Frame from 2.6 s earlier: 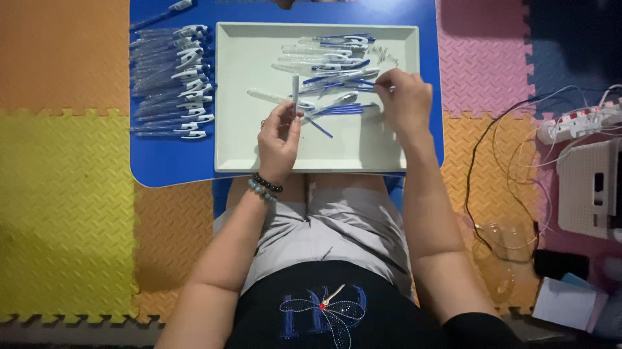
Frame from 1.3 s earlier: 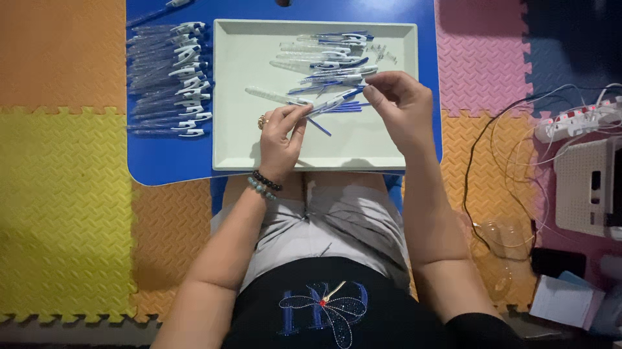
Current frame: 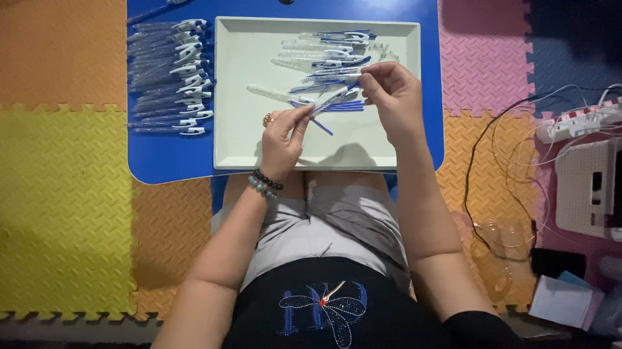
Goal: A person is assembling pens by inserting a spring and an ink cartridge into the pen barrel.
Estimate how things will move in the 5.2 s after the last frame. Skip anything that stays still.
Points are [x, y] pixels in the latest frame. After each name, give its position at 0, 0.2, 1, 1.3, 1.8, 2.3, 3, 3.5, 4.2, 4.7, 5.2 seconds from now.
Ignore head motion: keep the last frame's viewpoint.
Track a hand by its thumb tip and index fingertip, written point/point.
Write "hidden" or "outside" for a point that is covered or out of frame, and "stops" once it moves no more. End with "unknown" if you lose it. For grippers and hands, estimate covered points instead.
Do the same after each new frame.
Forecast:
clear pen barrel with white clip: [322, 106] [321, 106] [323, 106] [322, 106] [322, 106] [323, 105] [167, 75] hidden hidden hidden hidden
clear pen barrel with white clip: [280, 95] [280, 95] [280, 95] [280, 95] [280, 95] [280, 95] [280, 95] [280, 95] [287, 97] [321, 105] [323, 101]
left hand: [308, 117]/[313, 106] [308, 118]/[313, 107] [309, 118]/[312, 108] [309, 116]/[315, 107] [308, 116]/[314, 108] [311, 117]/[315, 106] [154, 87]/[160, 76] [166, 84]/[167, 67] [273, 100]/[277, 97] [315, 112]/[317, 106] [314, 113]/[316, 104]
right hand: [362, 75]/[363, 73] [360, 78]/[358, 72] [351, 83]/[362, 86] [352, 84]/[355, 85] [352, 85]/[352, 88] [354, 85]/[354, 81] [384, 91]/[381, 89] [415, 73]/[413, 73] [392, 64]/[381, 60] [392, 65]/[396, 49] [386, 58]/[389, 60]

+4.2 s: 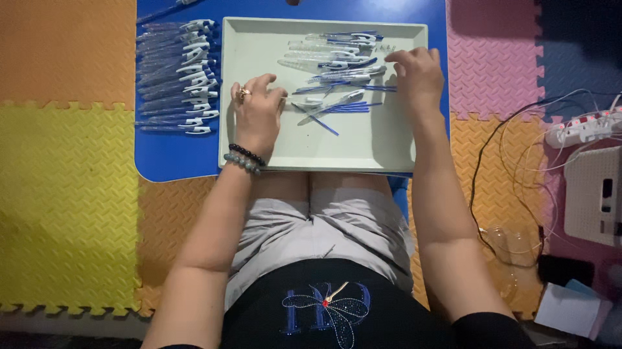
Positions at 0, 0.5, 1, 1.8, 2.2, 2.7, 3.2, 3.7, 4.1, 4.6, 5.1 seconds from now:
clear pen barrel with white clip: [294, 98] [327, 107] [329, 102] [331, 102] [319, 90] [327, 101] [330, 102] [318, 90] [313, 88] [325, 99] [329, 103]
blue ink cartridge: [317, 119] [317, 119] [317, 119] [317, 119] [317, 119] [317, 119] [317, 119] [317, 119] [323, 116] [383, 78] [375, 77]
left hand: [280, 100]/[283, 97] [321, 114]/[323, 107] [320, 114]/[322, 105] [320, 113]/[321, 106] [307, 108]/[314, 91] [313, 111]/[321, 100] [316, 112]/[323, 101] [303, 106]/[312, 92] [298, 105]/[307, 90] [310, 110]/[318, 98] [314, 113]/[324, 102]
right hand: [399, 66]/[388, 62] [399, 67]/[404, 51] [393, 60]/[396, 62] [387, 75]/[389, 78] [368, 89]/[371, 86] [376, 79]/[375, 81] [364, 82]/[363, 82] [337, 113]/[339, 114] [339, 116]/[343, 115] [421, 63]/[421, 64] [416, 57]/[415, 51]

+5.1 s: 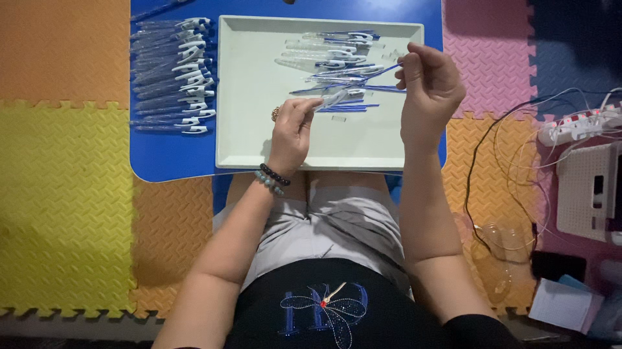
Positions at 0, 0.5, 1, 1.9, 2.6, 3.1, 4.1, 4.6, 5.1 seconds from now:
clear pen barrel with white clip: [326, 102] [327, 101] [326, 100] [312, 89] [317, 92] [321, 94] [328, 102] stops
blue pen push cap: hidden hidden hidden hidden hidden [355, 93] [351, 85] [352, 91] [353, 75]
left hand: [311, 112]/[320, 101] [311, 113]/[320, 100] [310, 110]/[321, 98] [301, 107]/[305, 93] [304, 109]/[308, 96] [307, 108]/[312, 97] [315, 115]/[320, 105] [318, 116]/[325, 104] [317, 120]/[325, 106]
right hand: [412, 55]/[411, 49] [400, 60]/[399, 53] [355, 79]/[354, 77] [361, 74]/[361, 78] [374, 83]/[370, 86] [349, 99]/[357, 84] [360, 85]/[355, 81] [352, 91]/[354, 86] [349, 71]/[364, 64]

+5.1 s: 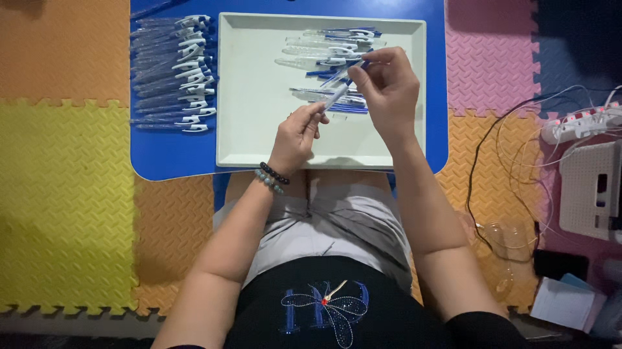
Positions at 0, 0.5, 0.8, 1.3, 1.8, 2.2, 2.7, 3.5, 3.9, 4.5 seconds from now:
blue pen push cap: [354, 72] [349, 72] [346, 71] [341, 72] stops
right hand: [350, 68]/[365, 61] [352, 66]/[360, 65] [356, 62]/[353, 54] [348, 66]/[346, 57] [351, 65]/[351, 60] [356, 68]/[356, 61] [356, 67]/[353, 59] [349, 62]/[350, 57] [350, 63]/[355, 57] [348, 61]/[349, 54]

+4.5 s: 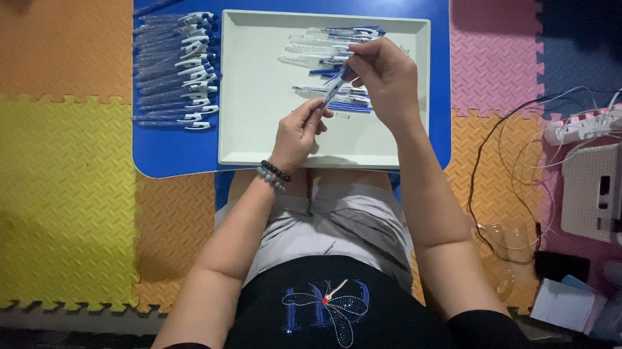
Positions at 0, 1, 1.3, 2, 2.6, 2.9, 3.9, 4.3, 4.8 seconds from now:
blue pen push cap: [344, 70] [349, 73] [350, 73] [366, 63] [364, 64] [364, 64] [356, 73] [353, 73] [347, 78]
right hand: [352, 59]/[353, 52] [359, 68]/[357, 63] [361, 71]/[357, 63] [381, 51]/[385, 52] [372, 55]/[380, 56] [372, 56]/[380, 56] [363, 66]/[371, 64] [359, 65]/[369, 67] [349, 76]/[354, 76]

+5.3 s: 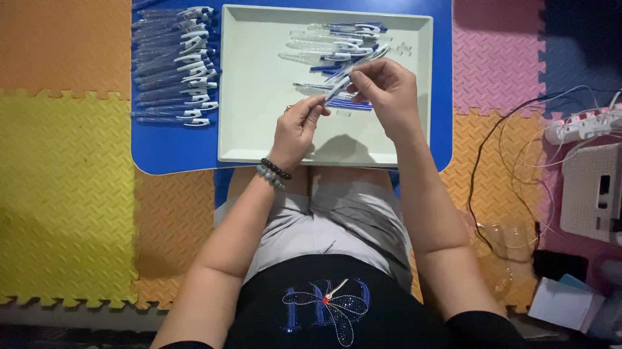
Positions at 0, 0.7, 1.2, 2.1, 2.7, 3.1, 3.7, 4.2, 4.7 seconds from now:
clear pen barrel with white clip: [332, 92] [177, 64] hidden hidden hidden hidden hidden hidden hidden
clear pen barrel with white clip: hidden [332, 91] [332, 91] [313, 78] [329, 95] [331, 94] [333, 86] [332, 90] [332, 95]
blue ink cartridge: hidden [376, 94] [376, 94] [376, 94] hidden hidden [384, 95] [398, 72] [389, 88]
left hand: [319, 109]/[326, 96] [159, 71]/[164, 63] [215, 66]/[225, 56] [299, 101]/[304, 93] [303, 110]/[314, 95] stops
right hand: [352, 74]/[353, 74] [392, 75]/[393, 72] [367, 84]/[365, 81] [396, 50]/[396, 38] [373, 69]/[375, 64] [363, 73]/[367, 70] [409, 99]/[408, 89] [413, 85]/[425, 79] [422, 84]/[433, 84]

